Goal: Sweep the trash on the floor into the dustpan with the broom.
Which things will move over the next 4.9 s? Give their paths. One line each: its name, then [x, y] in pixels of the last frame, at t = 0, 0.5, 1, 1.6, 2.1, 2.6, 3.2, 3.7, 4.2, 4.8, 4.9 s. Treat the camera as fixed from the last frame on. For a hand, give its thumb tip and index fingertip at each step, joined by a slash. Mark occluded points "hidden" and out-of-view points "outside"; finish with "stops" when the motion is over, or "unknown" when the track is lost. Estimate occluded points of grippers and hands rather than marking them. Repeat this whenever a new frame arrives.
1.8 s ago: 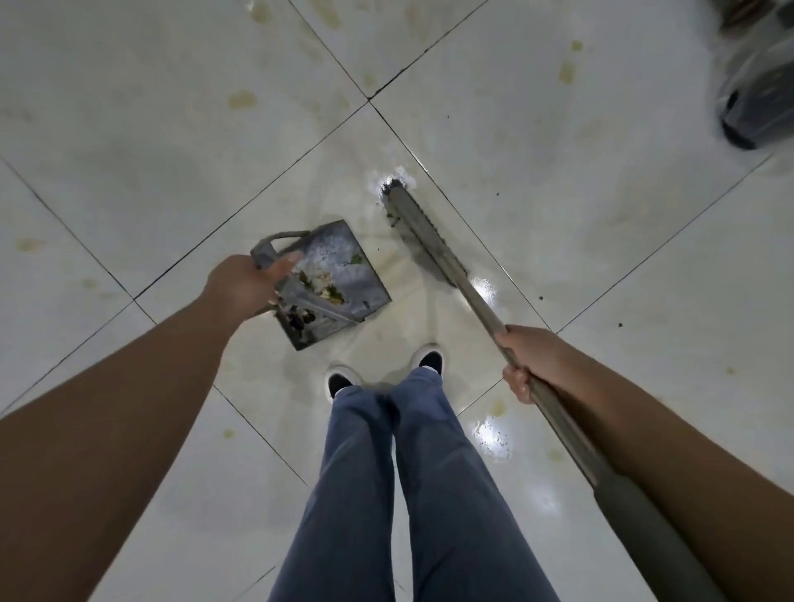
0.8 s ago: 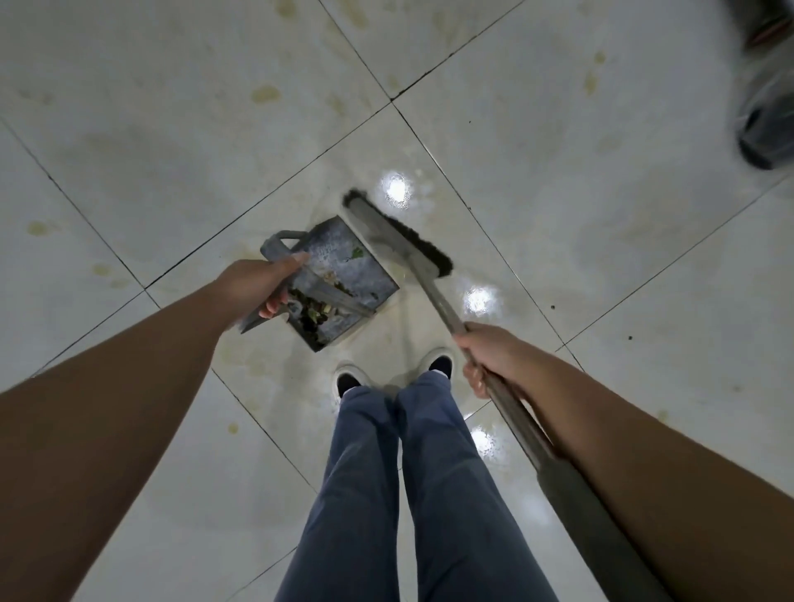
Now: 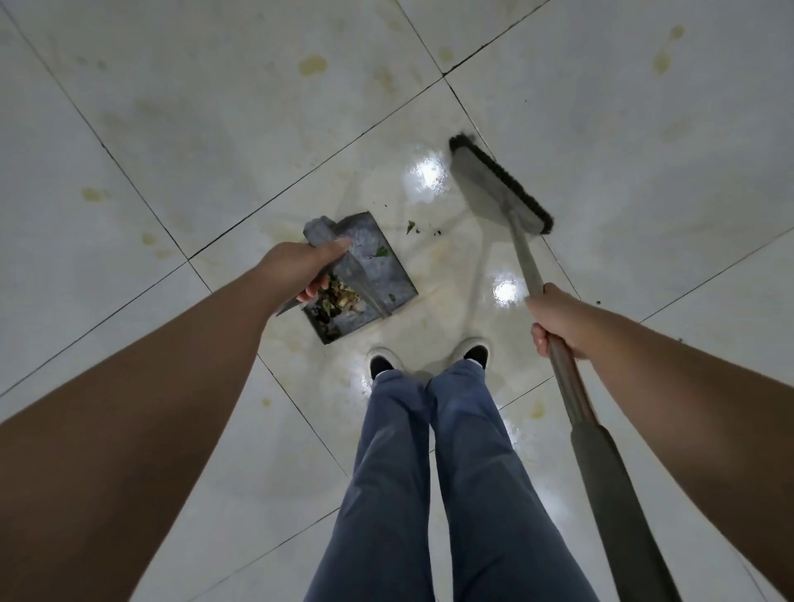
grey long-handled broom: [530, 267] [451, 356] [467, 299] [511, 302] [518, 274] [503, 360] [432, 318] [499, 366] [475, 413] [430, 424] [395, 443]
metal dustpan with tall handle: [354, 276] [330, 280] [322, 304] [296, 330] [341, 414] [380, 445] [332, 457] [291, 469] [235, 438] [249, 398] [243, 400]
pile of vegetable scraps: [337, 299] [313, 308] [310, 332] [292, 359] [339, 455] [387, 473] [334, 486] [282, 513] [224, 471] [233, 425] [226, 427]
left hand: [349, 239]/[325, 281] [335, 252]/[305, 295] [319, 277]/[299, 322] [318, 300]/[293, 352] [332, 400]/[333, 439] [347, 434]/[360, 483] [333, 454]/[331, 499] [269, 451]/[261, 503] [254, 421]/[229, 464] [266, 363]/[242, 402] [260, 368]/[237, 408]
right hand: [534, 307]/[531, 309] [485, 396]/[474, 405] [478, 329]/[488, 340] [537, 332]/[553, 352] [539, 285]/[564, 298] [535, 375]/[530, 374] [463, 334]/[441, 311] [529, 390]/[528, 409] [481, 421]/[484, 444] [443, 451]/[435, 469] [410, 476]/[403, 491]

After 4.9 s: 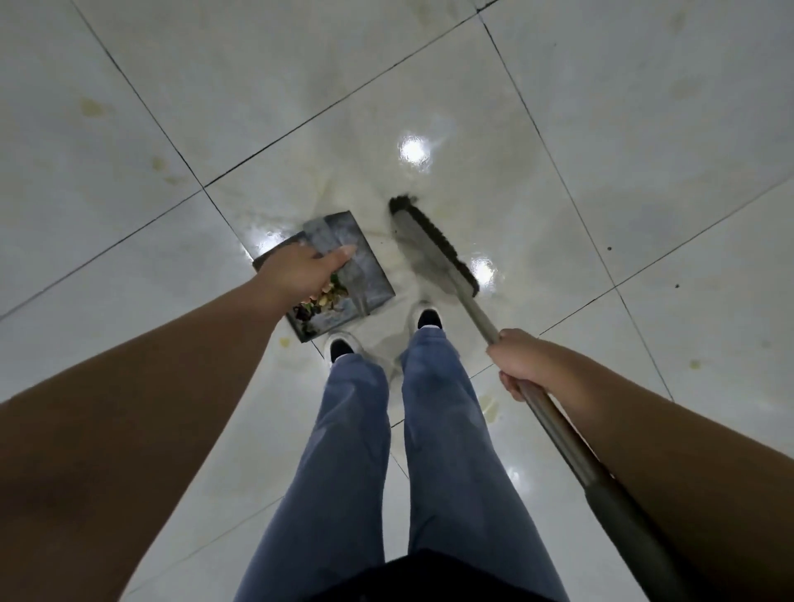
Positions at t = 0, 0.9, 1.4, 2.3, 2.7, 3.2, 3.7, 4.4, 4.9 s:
grey long-handled broom: [483, 323] [439, 344] [483, 356] [413, 408] [461, 334] [440, 282] [452, 335] [427, 344] [449, 456]
metal dustpan with tall handle: [335, 274] [302, 297] [289, 314] [289, 409] [284, 447] [382, 430] [378, 434] [343, 473] [338, 479]
pile of vegetable scraps: [318, 302] [286, 319] [276, 345] [288, 428] [287, 475] [391, 453] [404, 442] [358, 493] [352, 499]
left hand: [354, 242]/[329, 284] [312, 259]/[284, 301] [315, 295]/[281, 340] [276, 356]/[274, 406] [274, 397]/[275, 459] [333, 422]/[362, 458] [360, 415]/[391, 446] [330, 437]/[346, 473] [323, 460]/[339, 497]
right hand: [497, 354]/[494, 364] [452, 373]/[449, 384] [503, 392]/[500, 400] [435, 432]/[435, 432] [491, 339]/[492, 358] [471, 291]/[465, 293] [507, 342]/[465, 320] [446, 347]/[452, 359] [474, 462]/[460, 471]

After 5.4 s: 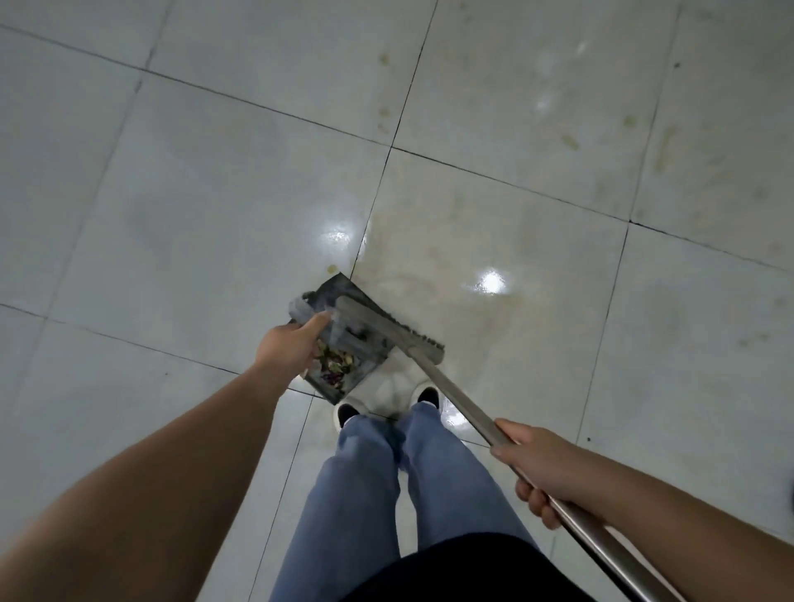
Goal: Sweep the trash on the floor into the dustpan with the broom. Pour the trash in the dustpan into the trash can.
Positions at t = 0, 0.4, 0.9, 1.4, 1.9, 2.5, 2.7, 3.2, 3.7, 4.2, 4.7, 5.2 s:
grey long-handled broom: [469, 410] [537, 438] outside outside outside outside outside outside outside outside outside outside
metal dustpan with tall handle: [341, 339] [385, 336] [481, 457] outside outside outside outside outside outside outside outside outside
pile of vegetable scraps: [334, 364] [377, 361] [458, 477] outside outside outside outside outside outside outside outside outside
left hand: [331, 310]/[323, 343] [359, 283]/[348, 342] [568, 359]/[502, 406] outside outside outside outside outside outside outside outside outside
right hand: [494, 445]/[474, 439] [545, 478]/[527, 481] outside outside outside outside outside outside outside outside outside outside

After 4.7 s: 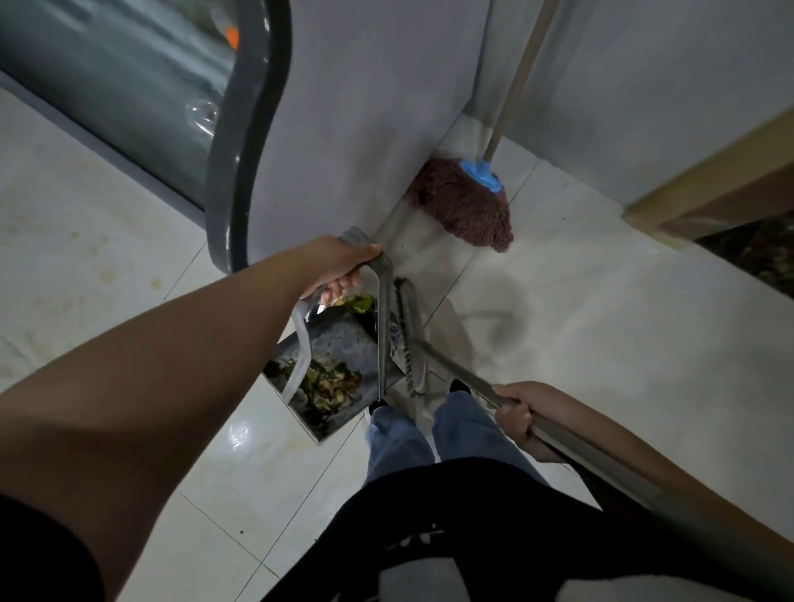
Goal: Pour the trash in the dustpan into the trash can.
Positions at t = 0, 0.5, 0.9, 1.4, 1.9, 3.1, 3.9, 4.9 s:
grey long-handled broom: [478, 385] [471, 374] [479, 398] [485, 375] [485, 369] [477, 375] [468, 367] [471, 368]
metal dustpan with tall handle: [335, 364] [336, 345] [332, 354] [341, 344] [340, 336] [351, 340] [355, 341] [343, 351]
pile of vegetable scraps: [325, 386] [318, 379] [322, 380] [326, 377] [318, 372] [319, 372] [331, 374] [327, 371]
left hand: [383, 247]/[356, 278] [400, 239]/[371, 265] [401, 238]/[371, 266] [418, 207]/[393, 234] [423, 204]/[400, 227] [421, 202]/[405, 228] [404, 203]/[405, 226] [407, 193]/[392, 245]
right hand: [491, 391]/[505, 403] [477, 384]/[487, 391] [504, 412]/[519, 430] [498, 382]/[515, 392] [494, 377]/[510, 389] [488, 382]/[500, 399] [484, 379]/[498, 392] [486, 373]/[494, 386]

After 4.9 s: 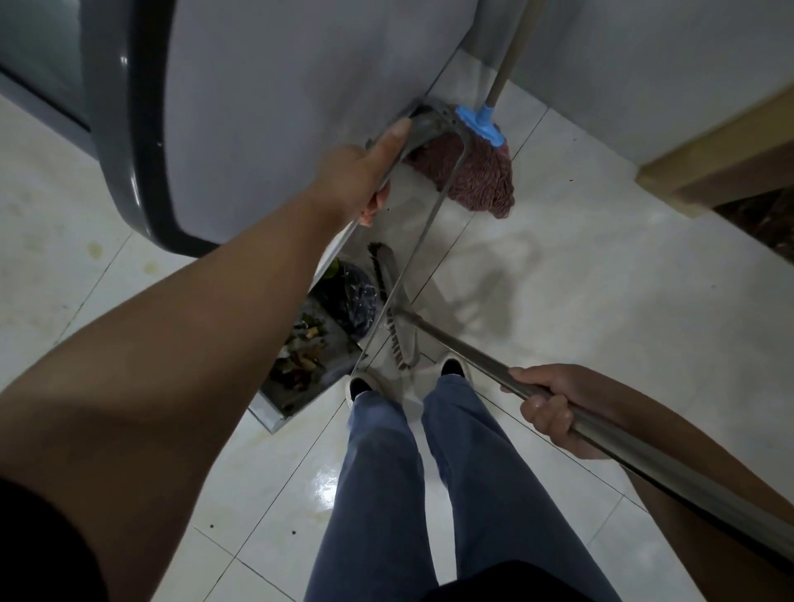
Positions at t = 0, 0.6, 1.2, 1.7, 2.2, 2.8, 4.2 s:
grey long-handled broom: [485, 366] [491, 375] [487, 370] [496, 362] [514, 349] [584, 428] [498, 302]
metal dustpan with tall handle: [313, 348] [318, 345] [328, 346] [338, 335] [341, 341] [359, 569] [482, 452]
pile of vegetable scraps: [301, 356] [316, 319] [336, 294] stops
left hand: [403, 119]/[382, 198] [394, 104]/[375, 180] [425, 114]/[401, 194] [421, 95]/[403, 176] [313, 137]/[337, 235] [186, 532]/[300, 529] [443, 480]/[463, 513]
right hand: [505, 372]/[518, 392] [512, 379]/[515, 396] [515, 376]/[509, 389] [520, 367]/[511, 380] [544, 352]/[549, 370] [606, 426]/[631, 456] [515, 309]/[521, 318]

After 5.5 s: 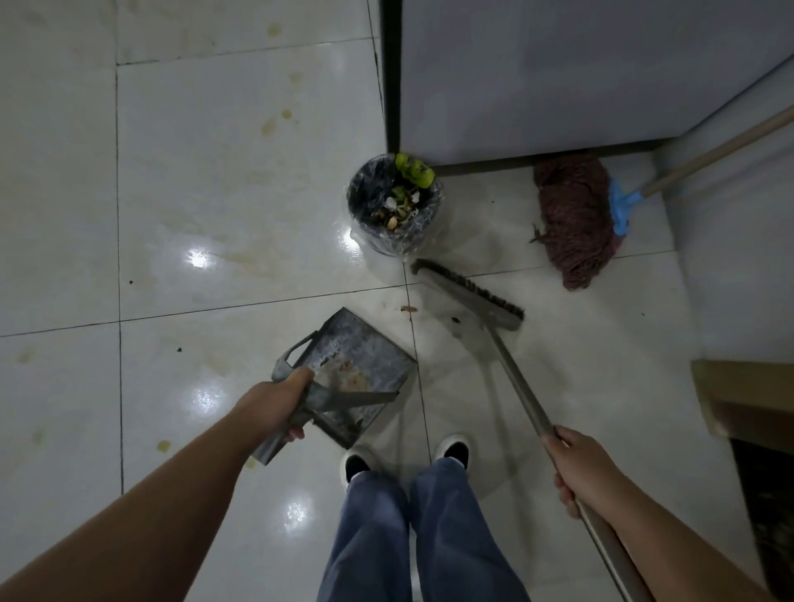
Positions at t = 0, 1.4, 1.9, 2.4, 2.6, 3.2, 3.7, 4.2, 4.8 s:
grey long-handled broom: [526, 397] [412, 386] [319, 441] [481, 407] [486, 422] [453, 426] [392, 500] [396, 454] [395, 457]
metal dustpan with tall handle: [351, 377] [280, 355] [249, 355] [267, 389] [290, 395] [301, 422] [290, 431] [271, 436] [235, 468]
left hand: [306, 368]/[308, 410] [275, 310]/[260, 340] [235, 327]/[221, 352] [244, 383]/[232, 401] [281, 393]/[264, 417] [292, 401]/[283, 416] [283, 397]/[275, 412] [273, 389]/[266, 406] [250, 412]/[231, 443]
right hand: [544, 434]/[534, 449] [415, 402]/[409, 413] [329, 465]/[321, 498] [483, 420]/[480, 442] [487, 446]/[484, 468] [463, 451]/[460, 467] [409, 527]/[411, 564] [414, 477]/[412, 494] [414, 480]/[413, 503]

